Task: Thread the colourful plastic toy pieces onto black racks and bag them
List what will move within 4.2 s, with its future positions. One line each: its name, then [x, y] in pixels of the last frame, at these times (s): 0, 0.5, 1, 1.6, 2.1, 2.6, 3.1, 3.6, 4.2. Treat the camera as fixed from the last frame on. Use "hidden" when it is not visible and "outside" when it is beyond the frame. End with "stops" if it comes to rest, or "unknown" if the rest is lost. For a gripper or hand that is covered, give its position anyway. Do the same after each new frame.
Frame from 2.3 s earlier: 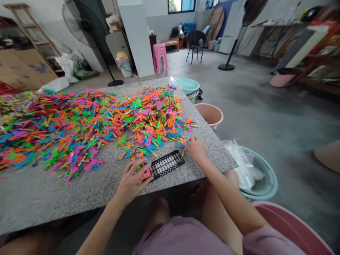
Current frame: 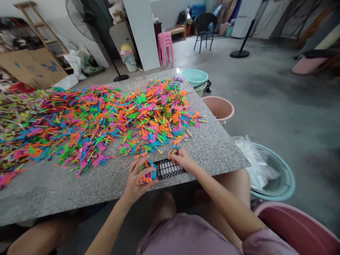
blue toy piece: [174, 150] [164, 158] [153, 166] [151, 171] [151, 171] hidden hidden hidden hidden
pink and blue toy pieces: hidden hidden hidden [184, 151] [157, 167] [153, 170] [152, 171] stops
orange toy piece: hidden hidden hidden hidden hidden [170, 135] [166, 155] [160, 158] [153, 161]

